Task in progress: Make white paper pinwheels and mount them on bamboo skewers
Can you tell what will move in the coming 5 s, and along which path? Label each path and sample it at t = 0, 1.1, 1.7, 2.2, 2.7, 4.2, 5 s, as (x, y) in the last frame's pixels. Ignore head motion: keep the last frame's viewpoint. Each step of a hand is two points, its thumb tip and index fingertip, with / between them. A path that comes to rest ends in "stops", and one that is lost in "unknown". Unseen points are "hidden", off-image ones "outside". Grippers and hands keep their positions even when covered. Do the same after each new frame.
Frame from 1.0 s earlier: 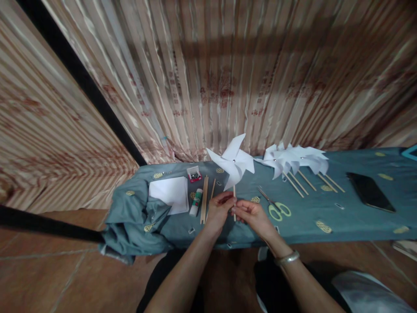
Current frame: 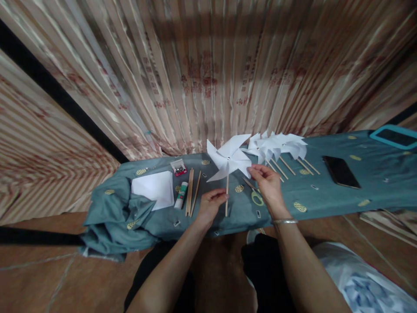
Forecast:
white paper pinwheel on a bamboo skewer: (229, 160) (223, 159) (223, 161) (230, 164) (227, 163) (219, 161) (229, 165)
right hand: (248, 168)/(249, 168) (232, 177)/(234, 184) (225, 182)/(229, 188) (266, 163)/(265, 163) (251, 168)/(252, 169) (221, 185)/(226, 193) (251, 168)/(251, 166)

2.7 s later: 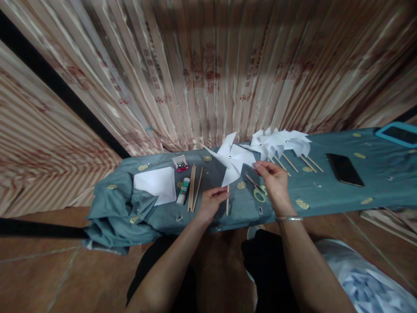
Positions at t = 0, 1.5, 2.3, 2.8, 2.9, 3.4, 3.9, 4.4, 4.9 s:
white paper pinwheel on a bamboo skewer: (230, 159) (222, 157) (232, 161) (226, 158) (226, 159) (228, 159) (225, 159) stops
right hand: (255, 164)/(255, 165) (224, 180)/(229, 189) (254, 164)/(254, 162) (244, 168)/(246, 171) (245, 168)/(246, 171) (246, 167)/(249, 170) (236, 174)/(238, 182) (227, 179)/(229, 186) (226, 179)/(229, 187)

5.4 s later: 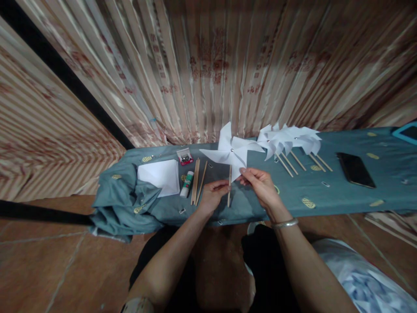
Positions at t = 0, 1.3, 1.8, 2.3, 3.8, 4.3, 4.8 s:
white paper pinwheel on a bamboo skewer: (231, 153) (236, 156) (235, 156) (236, 157) (251, 172) (256, 178) (255, 177)
left hand: (234, 187)/(230, 183) (238, 192)/(234, 187) (237, 192)/(233, 187) (237, 193)/(234, 188) (239, 207)/(236, 202) (240, 213)/(238, 208) (240, 213)/(237, 208)
right hand: (239, 169)/(239, 178) (247, 164)/(246, 167) (245, 165)/(245, 168) (248, 163)/(248, 167) (273, 155)/(268, 151) (273, 159)/(271, 151) (266, 165)/(269, 151)

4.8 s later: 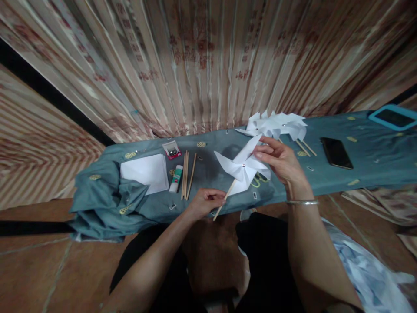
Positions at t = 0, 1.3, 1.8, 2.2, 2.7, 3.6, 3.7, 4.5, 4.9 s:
white paper pinwheel on a bamboo skewer: (243, 167) (220, 146) (219, 145) (220, 146) (219, 146) (225, 149) (224, 149) (221, 147) (227, 148)
left hand: (230, 204)/(227, 199) (222, 183)/(218, 178) (222, 183)/(219, 178) (223, 183)/(220, 178) (224, 183)/(220, 178) (226, 188)/(223, 181) (226, 187)/(224, 181) (223, 184)/(221, 178) (228, 185)/(225, 179)
right hand: (254, 155)/(257, 139) (254, 151)/(255, 151) (228, 165)/(230, 167) (231, 164)/(233, 166) (228, 166)/(230, 167) (231, 160)/(233, 160) (230, 160)/(232, 162) (237, 160)/(233, 168) (252, 154)/(253, 150)

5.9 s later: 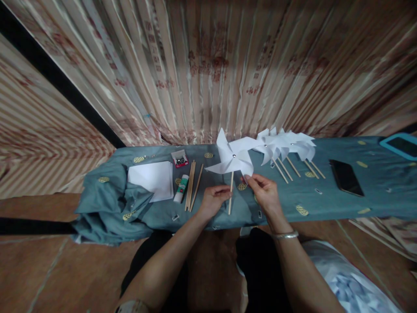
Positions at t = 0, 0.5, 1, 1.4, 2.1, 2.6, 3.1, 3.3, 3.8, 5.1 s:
white paper pinwheel on a bamboo skewer: (234, 159) (235, 158) (234, 158) (235, 158) (236, 160) (233, 158) (234, 160) (233, 160) (231, 169) (232, 167)
left hand: (234, 194)/(232, 189) (236, 194)/(233, 189) (235, 194)/(232, 188) (236, 195)/(232, 189) (236, 196)/(234, 190) (235, 195)/(231, 189) (234, 198)/(230, 192) (232, 199)/(229, 195) (234, 209)/(229, 205) (236, 206)/(231, 203)
right hand: (244, 176)/(243, 180) (234, 181)/(233, 187) (239, 179)/(242, 189) (233, 181)/(237, 190) (229, 182)/(233, 192) (230, 186)/(232, 189) (228, 185)/(230, 188) (226, 185)/(227, 186) (261, 173)/(258, 174) (249, 170)/(250, 170)

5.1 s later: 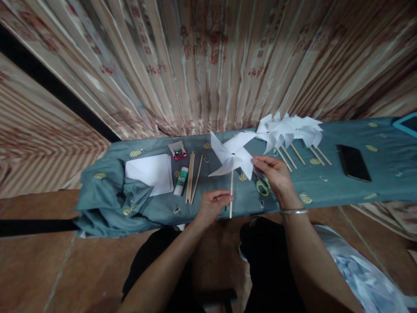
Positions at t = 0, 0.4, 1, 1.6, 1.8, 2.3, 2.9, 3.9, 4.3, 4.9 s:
right hand: (251, 160)/(252, 159) (247, 163)/(249, 161) (243, 166)/(245, 163) (240, 168)/(241, 166) (238, 170)/(239, 168) (228, 177)/(232, 175) (264, 154)/(265, 154) (245, 165)/(247, 161) (240, 169)/(242, 165) (229, 178)/(234, 178)

